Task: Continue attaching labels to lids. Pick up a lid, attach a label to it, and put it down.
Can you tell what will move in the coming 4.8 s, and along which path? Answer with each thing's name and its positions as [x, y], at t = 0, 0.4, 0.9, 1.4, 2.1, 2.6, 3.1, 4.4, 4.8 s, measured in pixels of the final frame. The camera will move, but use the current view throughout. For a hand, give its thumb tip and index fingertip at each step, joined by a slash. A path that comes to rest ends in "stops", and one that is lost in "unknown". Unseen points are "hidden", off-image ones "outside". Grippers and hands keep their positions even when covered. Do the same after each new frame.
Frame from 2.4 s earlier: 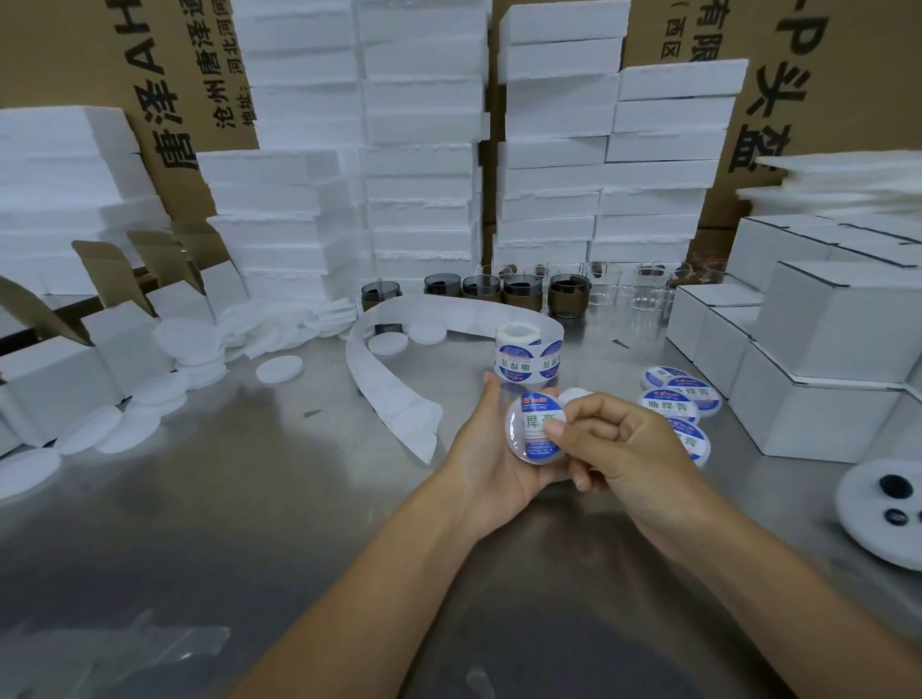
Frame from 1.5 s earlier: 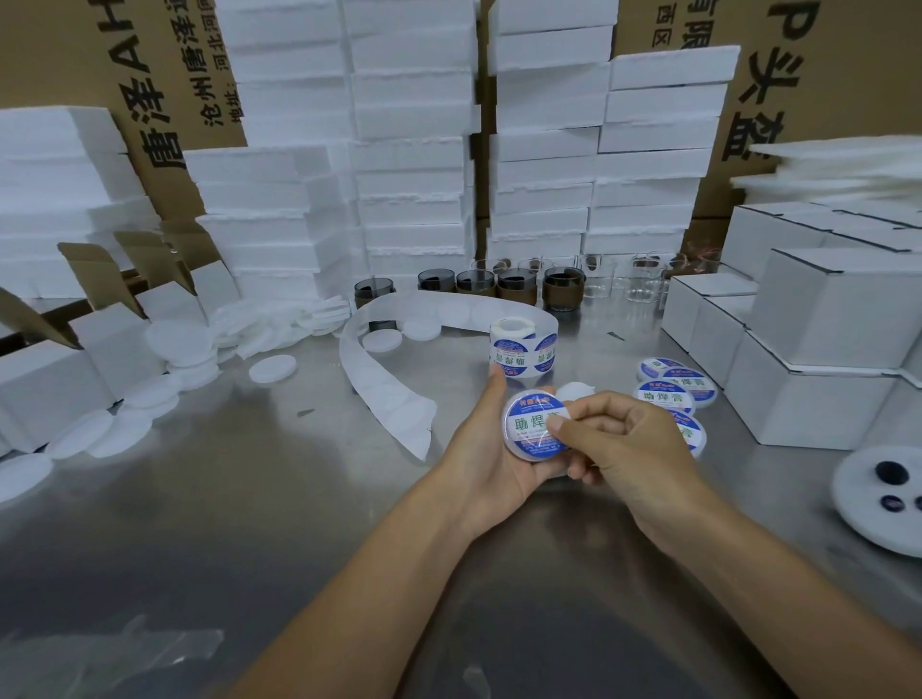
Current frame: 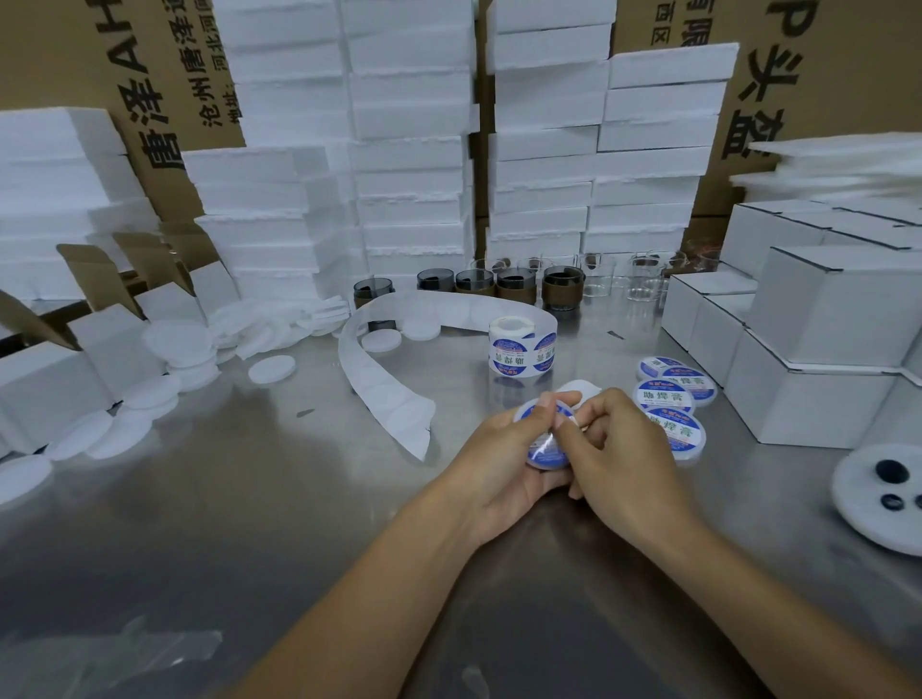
round white plastic lid: [546, 434] [544, 432] [557, 413] [568, 411] [632, 370] [686, 407] [693, 416] stops
round white plastic lid: [271, 369] [271, 369] [271, 369] [271, 369] [271, 369] [271, 369] [271, 369] [292, 372] [309, 382]
short curled strip of label backing paper: [579, 391] [579, 391] [579, 391] [579, 391] [579, 391] [579, 391] [534, 436] [520, 396] [531, 402]
round blue and white label: [546, 434] [544, 432] [557, 413] [568, 411] [632, 370] [686, 407] [693, 415] stops
left hand: [553, 399]/[583, 397] [545, 391]/[578, 399] [549, 397]/[577, 402] [585, 433]/[582, 411] [552, 400]/[562, 391] [524, 402]/[537, 409] [515, 409]/[525, 417] [288, 360]/[277, 362] [303, 362]/[300, 361]
right hand: [554, 408]/[574, 426] [550, 397]/[548, 429] [556, 397]/[551, 409] [584, 393]/[583, 393] [645, 369]/[656, 346] [694, 387]/[694, 378] [554, 419]/[534, 400] [537, 437]/[518, 414] [534, 435]/[520, 409]

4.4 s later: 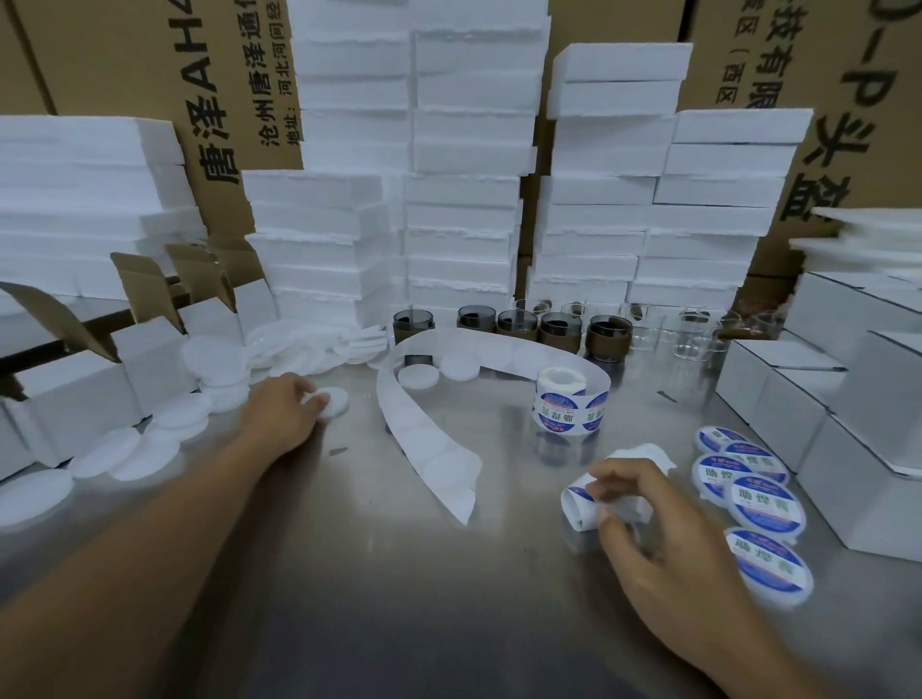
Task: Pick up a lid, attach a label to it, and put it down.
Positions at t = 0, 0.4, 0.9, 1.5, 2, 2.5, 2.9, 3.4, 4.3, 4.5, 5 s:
round white plastic lid: [326, 402] [342, 415] [386, 405] [542, 473] [574, 499] [626, 547] [612, 547] [597, 528] [537, 471] [528, 470] [574, 481]
short curled strip of label backing paper: [612, 490] [630, 501] [651, 515] [654, 513] [659, 528] [722, 522] [741, 513] [721, 512] [660, 528] [652, 554] [682, 596]
round blue and white label: hidden hidden hidden hidden hidden hidden hidden hidden [588, 451] [586, 463] [628, 506]
round blue and white label: hidden hidden hidden hidden hidden hidden hidden hidden [568, 418] [564, 421] [621, 442]
left hand: [323, 390]/[310, 389] [339, 394]/[334, 391] [407, 395]/[404, 372] [552, 444]/[562, 421] [590, 462]/[601, 453] [650, 489]/[684, 503] [646, 485]/[679, 502] [617, 455]/[637, 479] [569, 438]/[555, 410] [563, 448]/[515, 388] [620, 485]/[590, 390]
right hand: [598, 517]/[586, 493] [595, 513]/[587, 487] [604, 508]/[596, 481] [619, 523]/[598, 473] [623, 508]/[612, 473] [664, 504]/[645, 475] [666, 476]/[703, 510] [648, 487]/[665, 499] [626, 559]/[617, 486] [597, 593]/[585, 488] [631, 480]/[633, 430]

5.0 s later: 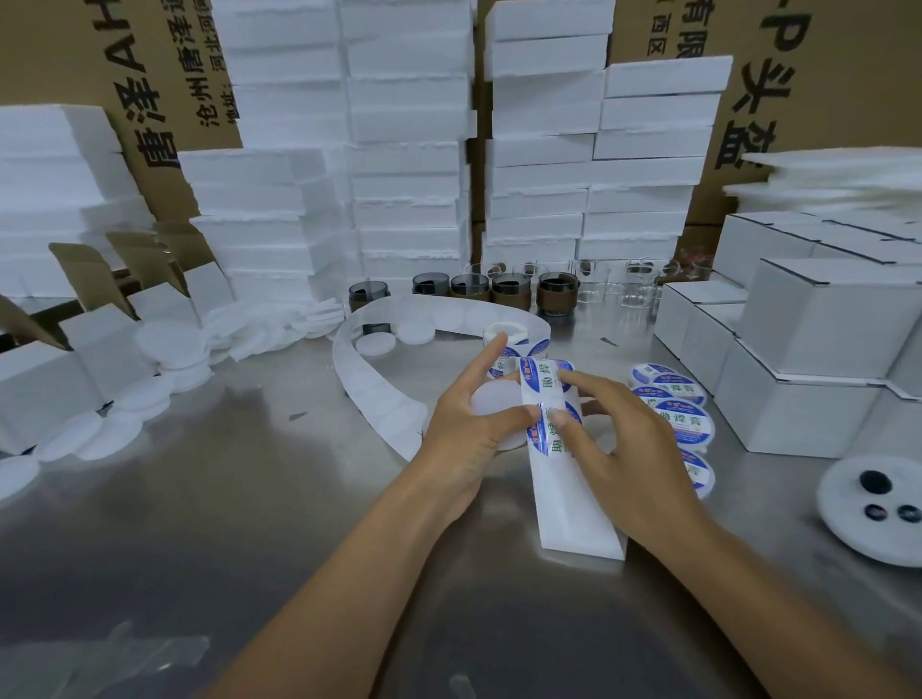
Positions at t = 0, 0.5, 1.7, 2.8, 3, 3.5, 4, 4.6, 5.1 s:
round white plastic lid: [500, 412] [497, 426] [476, 422] [539, 451] [538, 449] [534, 447] [536, 449] [539, 451] [544, 454]
short curled strip of label backing paper: [568, 483] [570, 494] [567, 490] [587, 531] stops
round blue and white label: [553, 431] [547, 433] [582, 399] [608, 343] [576, 380] [535, 440] [536, 445] [539, 448] [544, 452]
round blue and white label: [545, 376] [547, 378] [525, 411] hidden hidden hidden hidden hidden hidden
left hand: [545, 414]/[516, 333] [534, 391]/[536, 363] [519, 401]/[497, 391] [514, 380]/[556, 416] [502, 382]/[565, 411] [495, 381]/[555, 410] [500, 387]/[552, 416] [510, 388]/[555, 415] [543, 456]/[572, 421]
right hand: [553, 408]/[556, 365] [548, 417]/[544, 387] [602, 398]/[597, 402] [630, 355]/[609, 344] [603, 369]/[590, 381] [535, 431]/[545, 432] [539, 432]/[553, 434] [542, 436]/[553, 436] [543, 437]/[559, 439]

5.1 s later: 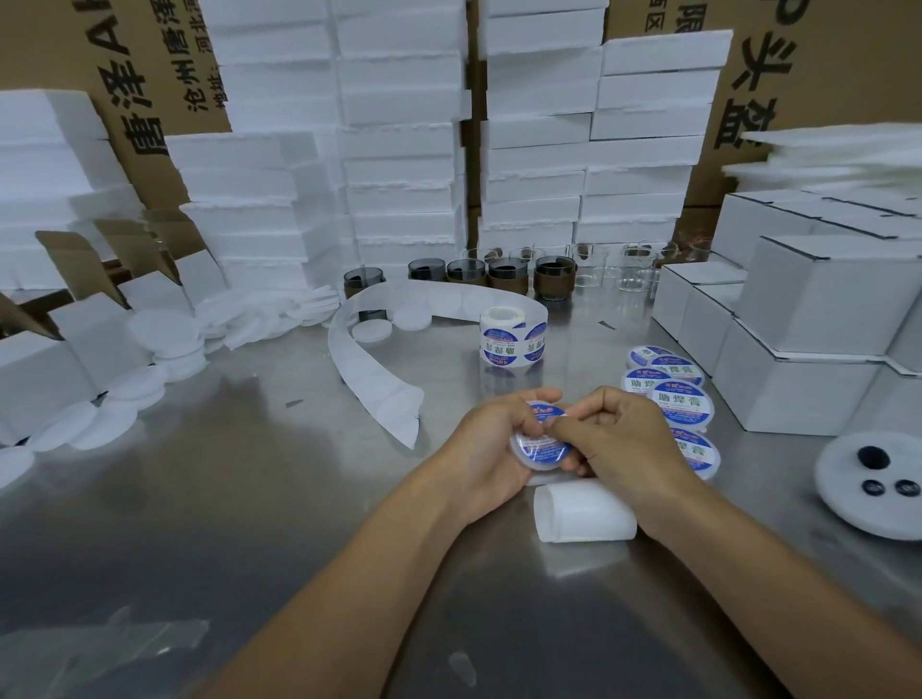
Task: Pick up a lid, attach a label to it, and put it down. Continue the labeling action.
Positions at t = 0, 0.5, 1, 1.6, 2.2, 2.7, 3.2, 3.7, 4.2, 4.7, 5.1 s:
round white plastic lid: [542, 435] [546, 439] [541, 426] [560, 404] [557, 401] [554, 399] [660, 383] [659, 401] stops
round white plastic lid: [137, 382] [137, 382] [137, 382] [137, 382] [137, 382] [137, 382] [137, 382] [137, 382] [137, 382] [137, 382] [203, 378]
short curled strip of label backing paper: [585, 512] [585, 512] [585, 512] [585, 512] [585, 512] [585, 512] [585, 512] [555, 493] [513, 495] [474, 479] [469, 477]
round blue and white label: [542, 434] [546, 437] [541, 426] [560, 404] [557, 401] [554, 399] [660, 383] [660, 401] stops
round blue and white label: hidden hidden hidden hidden hidden hidden hidden [520, 406] [515, 400] [490, 409] [489, 408]
left hand: [541, 438]/[570, 403] [555, 448]/[579, 403] [545, 408]/[566, 392] [556, 403]/[575, 393] [566, 423]/[569, 386] [569, 417]/[572, 390] [536, 392]/[542, 398] [515, 404]/[512, 419] [495, 373]/[492, 396] [292, 341]/[301, 349] [146, 382]/[127, 382]
right hand: [541, 420]/[556, 421] [559, 411]/[566, 419] [551, 398]/[567, 416] [573, 374]/[562, 395] [568, 383]/[569, 383] [562, 386]/[571, 382] [682, 377]/[672, 348] [587, 369]/[576, 344] [540, 395]/[523, 398] [526, 406]/[510, 409] [526, 409]/[510, 415]

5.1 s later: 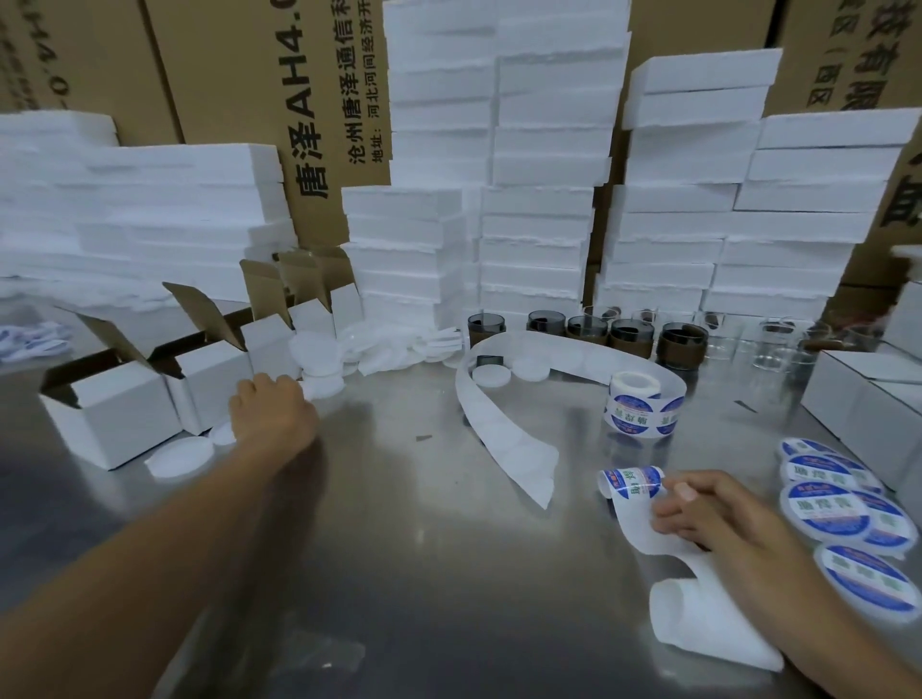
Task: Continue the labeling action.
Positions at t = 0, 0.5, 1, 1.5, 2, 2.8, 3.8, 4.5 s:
round white plastic lid: [354, 403] [449, 415] [578, 430] [601, 483] [612, 480] [620, 506] [633, 519] [616, 505]
short curled strip of label backing paper: [687, 576] [696, 585] [702, 593] [707, 613] [736, 604] [745, 589] stops
round blue and white label: [632, 483] [633, 482] [630, 493] [666, 518] [691, 508] [705, 483] [690, 483] [681, 484]
left hand: [302, 397]/[286, 394] [353, 377]/[344, 382] [564, 401]/[589, 389] [613, 437]/[627, 443] [626, 441]/[648, 442] [651, 458]/[678, 475] [683, 472]/[691, 494] [666, 464]/[666, 470]
right hand: [676, 491]/[658, 495] [666, 488]/[655, 494] [666, 505]/[658, 488] [648, 517]/[648, 476] [662, 510]/[673, 475] [688, 499]/[707, 475] [680, 510]/[697, 476] [673, 511]/[683, 483]

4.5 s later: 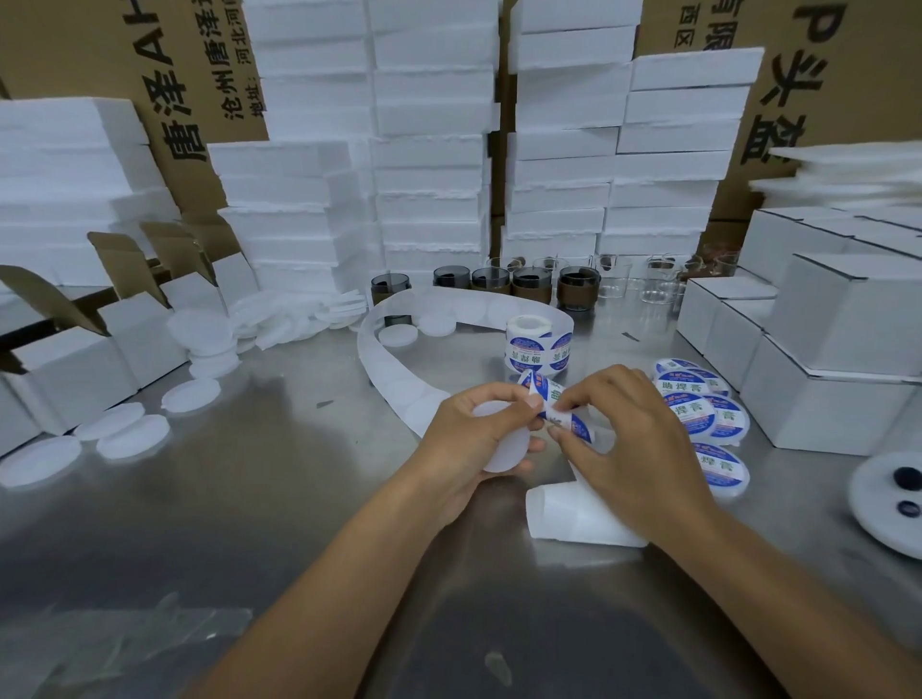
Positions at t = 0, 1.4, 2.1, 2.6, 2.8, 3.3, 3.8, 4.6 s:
round white plastic lid: [498, 437] [473, 429] [532, 444] [528, 442] [528, 443] [530, 444] [533, 446] [540, 448]
short curled strip of label backing paper: [579, 490] [561, 494] [573, 523] stops
round blue and white label: [556, 409] [537, 412] [584, 363] [528, 436] [531, 440] [532, 442] [535, 443] [540, 445]
left hand: [542, 393]/[541, 399] [517, 393]/[510, 398] [496, 376]/[553, 405] [490, 380]/[558, 409] [489, 382]/[554, 411] [490, 387]/[551, 411] [498, 382]/[554, 415] [515, 387]/[564, 415]
right hand: [553, 435]/[559, 408] [541, 440]/[537, 359] [585, 371]/[575, 361] [541, 437]/[532, 428] [532, 438]/[531, 432] [539, 432]/[547, 431] stops

